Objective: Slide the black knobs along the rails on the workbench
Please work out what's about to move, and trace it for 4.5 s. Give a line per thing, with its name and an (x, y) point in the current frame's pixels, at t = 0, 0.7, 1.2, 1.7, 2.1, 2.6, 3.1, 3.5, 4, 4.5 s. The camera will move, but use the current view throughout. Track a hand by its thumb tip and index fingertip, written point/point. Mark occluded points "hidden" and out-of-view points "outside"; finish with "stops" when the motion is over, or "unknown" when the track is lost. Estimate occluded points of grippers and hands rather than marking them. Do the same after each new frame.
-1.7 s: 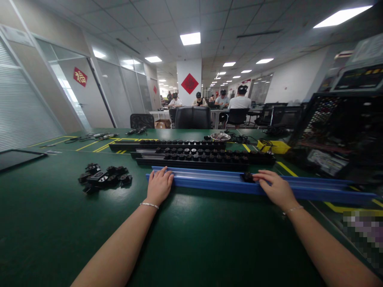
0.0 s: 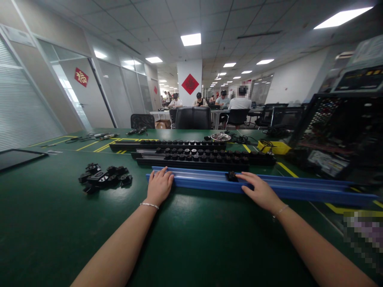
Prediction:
black knob: (232, 176) (227, 176) (223, 175) (221, 175) (219, 175) (224, 176) (218, 174) (214, 173) (210, 173) (203, 172)
left hand: (173, 176)/(173, 174) (173, 176)/(173, 174) (173, 177)/(172, 173) (179, 176)/(178, 165) (201, 186)/(203, 173) (227, 177)/(224, 166) (221, 176)/(219, 168) (217, 176)/(215, 169) (212, 175)/(211, 169) (204, 173)/(205, 168)
right hand: (243, 185)/(236, 175) (238, 187)/(231, 175) (234, 189)/(228, 176) (232, 190)/(226, 176) (231, 191)/(223, 175) (233, 192)/(226, 179) stops

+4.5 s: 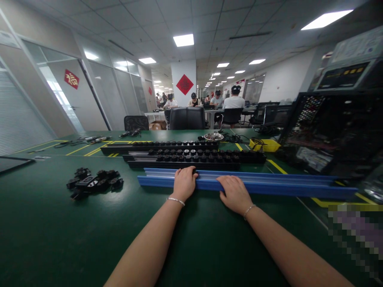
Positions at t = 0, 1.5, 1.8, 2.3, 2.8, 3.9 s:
black knob: (194, 172) (179, 172) (173, 172) (167, 171) (160, 170) (152, 170)
left hand: (195, 174)/(196, 168) (179, 173)/(180, 168) (175, 173)/(176, 168) (168, 172)/(169, 167) (162, 172)/(163, 167) (153, 172)/(154, 167)

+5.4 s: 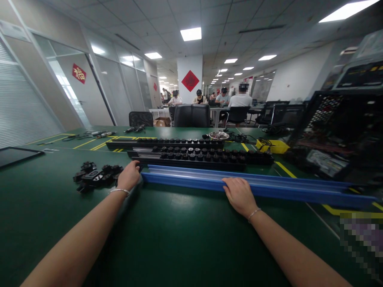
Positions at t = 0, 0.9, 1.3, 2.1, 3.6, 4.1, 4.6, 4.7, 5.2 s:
black rail with knobs: (191, 161) (191, 161) (189, 160) (192, 159) (237, 188) (238, 183) stops
left hand: (138, 167)/(139, 163) (125, 157)/(124, 155) (149, 160)/(153, 161) (155, 160)/(159, 160) (193, 187)/(196, 188) (194, 181)/(197, 181) (197, 182)/(197, 182) stops
right hand: (225, 186)/(221, 181) (206, 175)/(203, 173) (236, 161)/(243, 158) (239, 160)/(244, 161) (321, 188)/(322, 190) unknown

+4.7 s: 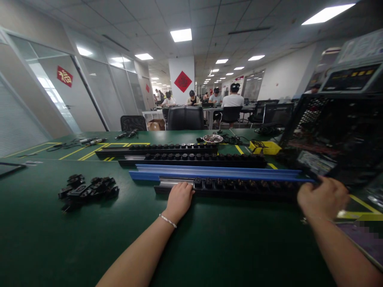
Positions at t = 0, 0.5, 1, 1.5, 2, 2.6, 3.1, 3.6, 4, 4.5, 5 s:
black knob: (197, 184) (197, 184) (196, 185) (199, 184) (196, 183) (194, 184) (192, 183) (189, 183) (187, 183) stops
left hand: (192, 191)/(192, 191) (192, 191)/(193, 190) (198, 185)/(196, 177) (203, 184)/(201, 177) (200, 183)/(199, 177) (197, 183)/(196, 177) (195, 183)/(195, 177) (192, 183)/(192, 176) (191, 183)/(190, 177) (188, 182)/(188, 177) (186, 181)/(187, 176)
right hand: (307, 182)/(317, 175) (216, 189)/(214, 178) (213, 192)/(213, 179) (212, 192)/(213, 178) (212, 192)/(213, 179) stops

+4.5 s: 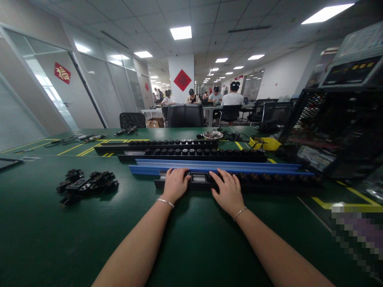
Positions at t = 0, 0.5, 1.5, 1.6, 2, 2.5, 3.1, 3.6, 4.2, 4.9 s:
black knob: (187, 175) (186, 175) (184, 174) (183, 174) (182, 173) (181, 173) (174, 172) (169, 172) (166, 172) (162, 171)
left hand: (189, 176)/(189, 171) (187, 175)/(187, 171) (184, 175)/(185, 169) (183, 175)/(184, 169) (182, 175)/(183, 169) (181, 175)/(182, 168) (174, 174)/(175, 168) (170, 174)/(170, 168) (167, 174)/(167, 168) (163, 173)/(164, 167)

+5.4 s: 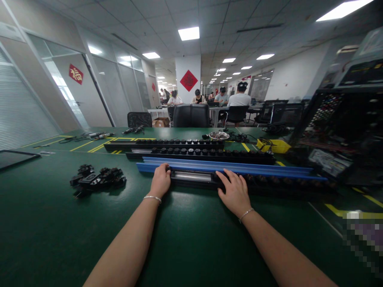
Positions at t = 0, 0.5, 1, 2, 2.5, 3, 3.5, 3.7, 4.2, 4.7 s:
black knob: (167, 169) (165, 169) (162, 168) (129, 178) hidden hidden hidden hidden hidden hidden
left hand: (168, 171)/(169, 166) (166, 170)/(167, 166) (163, 170)/(164, 166) (128, 176)/(127, 174) (136, 168)/(135, 163) (217, 182)/(216, 173) (219, 179)/(217, 171) (218, 179)/(217, 172) (216, 178)/(216, 172) (214, 178)/(214, 172)

